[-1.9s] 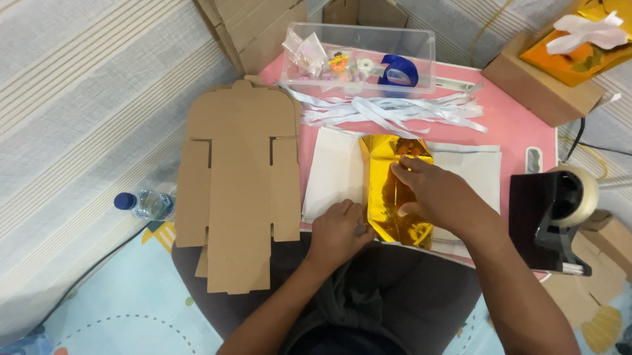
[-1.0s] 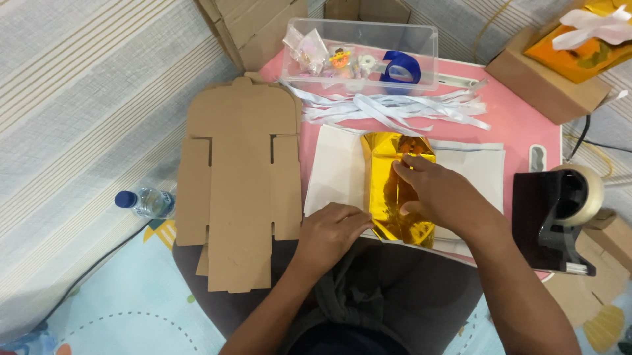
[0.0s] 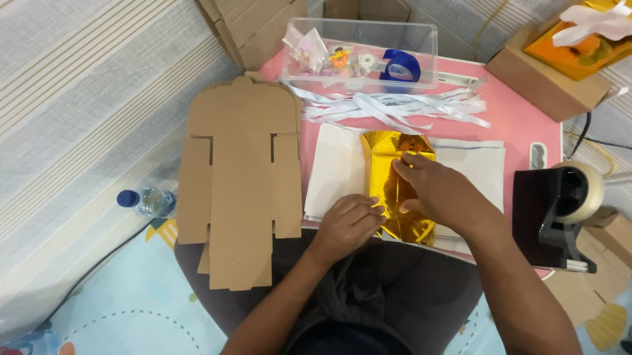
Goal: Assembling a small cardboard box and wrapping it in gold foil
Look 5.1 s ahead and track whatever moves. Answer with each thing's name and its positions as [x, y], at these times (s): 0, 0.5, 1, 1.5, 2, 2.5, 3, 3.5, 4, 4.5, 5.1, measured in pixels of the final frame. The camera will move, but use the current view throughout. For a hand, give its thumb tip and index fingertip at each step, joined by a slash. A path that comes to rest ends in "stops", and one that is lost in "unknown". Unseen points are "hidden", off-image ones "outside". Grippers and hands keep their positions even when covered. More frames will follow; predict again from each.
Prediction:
left hand: [386, 221]/[386, 217] [372, 220]/[382, 210] [379, 219]/[381, 210] [389, 216]/[387, 203] [369, 220]/[384, 207] [375, 219]/[385, 207] [379, 221]/[387, 205] [382, 232]/[384, 206] [380, 220]/[385, 216] [428, 273]/[427, 266] [401, 192]/[404, 197]
right hand: [403, 209]/[399, 170] [403, 209]/[400, 170] [403, 208]/[400, 169] [402, 208]/[399, 169] [403, 209]/[399, 169] [404, 207]/[400, 169] [403, 207]/[400, 169] [402, 208]/[399, 167] [403, 210]/[399, 170] [405, 209]/[397, 165] [409, 208]/[404, 156]

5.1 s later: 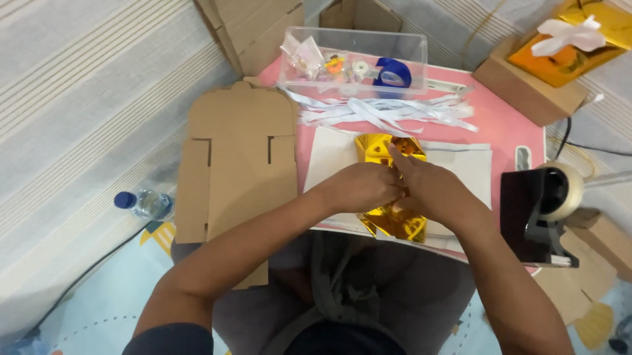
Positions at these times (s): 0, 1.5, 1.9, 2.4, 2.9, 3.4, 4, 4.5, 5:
right hand: [401, 207]/[395, 156] [407, 238]/[420, 226] [410, 246]/[413, 241] [408, 250]/[399, 233] [386, 270]/[374, 235] [430, 238]/[438, 222] [410, 229]/[409, 225] [411, 259]/[406, 255] [403, 232]/[398, 239]

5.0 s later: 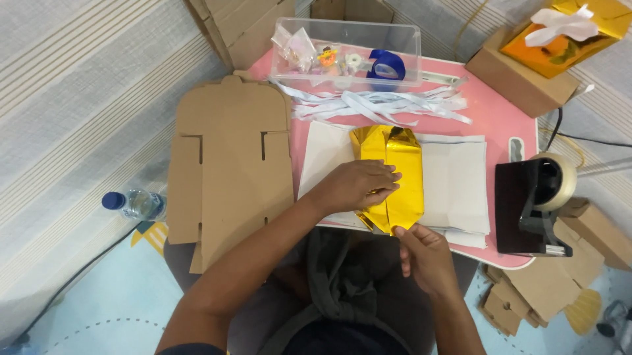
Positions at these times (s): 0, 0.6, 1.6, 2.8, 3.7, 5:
left hand: [386, 193]/[393, 184] [383, 196]/[390, 187] [392, 217]/[395, 189] [378, 222]/[398, 193] [383, 220]/[406, 194] [386, 217]/[406, 191]
right hand: [401, 228]/[397, 235] [392, 224]/[390, 234] [409, 229]/[401, 227] [398, 216]/[410, 197] [394, 216]/[408, 198] [374, 239]/[369, 224]

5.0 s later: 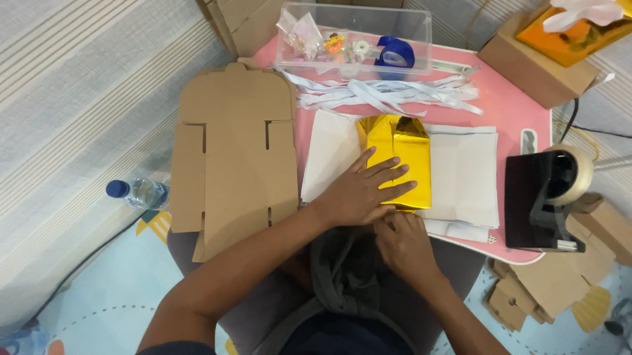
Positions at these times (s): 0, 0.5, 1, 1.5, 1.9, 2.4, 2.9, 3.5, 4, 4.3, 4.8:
right hand: [379, 232]/[373, 217] [421, 240]/[413, 228] [404, 238]/[400, 225] [396, 220]/[408, 219] [399, 214]/[405, 217] [402, 206]/[405, 207] [401, 208]/[409, 206] [401, 208]/[407, 198] [401, 208]/[407, 197] [403, 207]/[408, 197] [425, 222]/[437, 198]

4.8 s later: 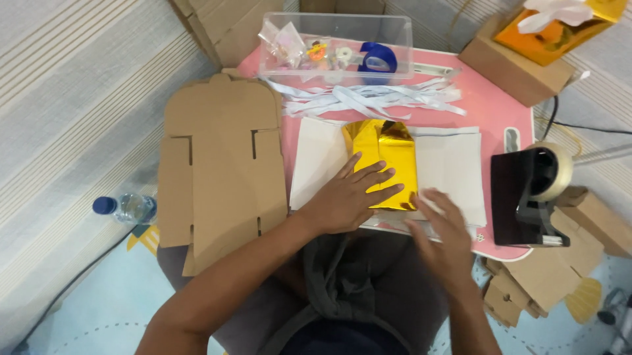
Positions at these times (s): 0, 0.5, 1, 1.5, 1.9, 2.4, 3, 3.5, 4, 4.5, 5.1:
piece of clear tape: hidden hidden hidden hidden hidden [545, 242] [406, 226] [396, 213] [396, 211] [396, 212] hidden
right hand: [409, 224]/[419, 200] [607, 258]/[570, 258] [562, 252]/[556, 249] [567, 252]/[567, 261] [561, 254]/[558, 253] [545, 251]/[540, 253] [395, 243]/[425, 215] [384, 216]/[407, 205] [381, 208]/[413, 201] [379, 207]/[412, 202] [386, 209]/[425, 201]

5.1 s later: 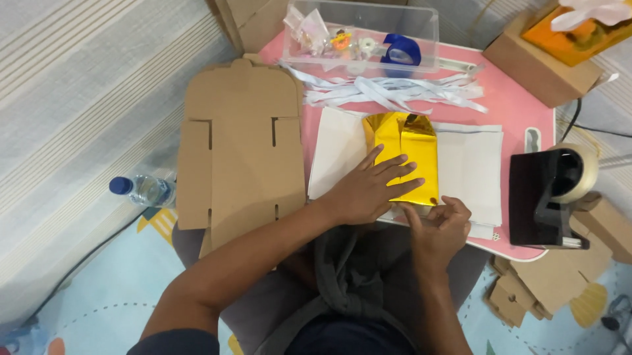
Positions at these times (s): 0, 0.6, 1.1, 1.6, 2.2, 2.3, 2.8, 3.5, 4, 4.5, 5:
small cardboard box in gold foil: [404, 161] [400, 162] [410, 170] [422, 185] [422, 181] [423, 182] [409, 184] [408, 187] [404, 183] stops
left hand: [394, 205]/[418, 186] [385, 206]/[417, 183] [392, 212]/[421, 197] [399, 247]/[405, 206] [410, 214]/[401, 150] [410, 212]/[401, 151] [396, 209]/[370, 147] [391, 207]/[372, 147] [398, 210]/[364, 145] [401, 223]/[357, 169] [396, 175]/[371, 113]
right hand: [403, 205]/[445, 198] [450, 212]/[474, 204] [436, 175]/[442, 151] [441, 202]/[468, 150] [426, 194]/[449, 146] [429, 193]/[455, 143] [443, 209]/[446, 154] [460, 182]/[444, 113] [409, 219]/[411, 189] [415, 210]/[408, 192] [411, 208]/[406, 193]

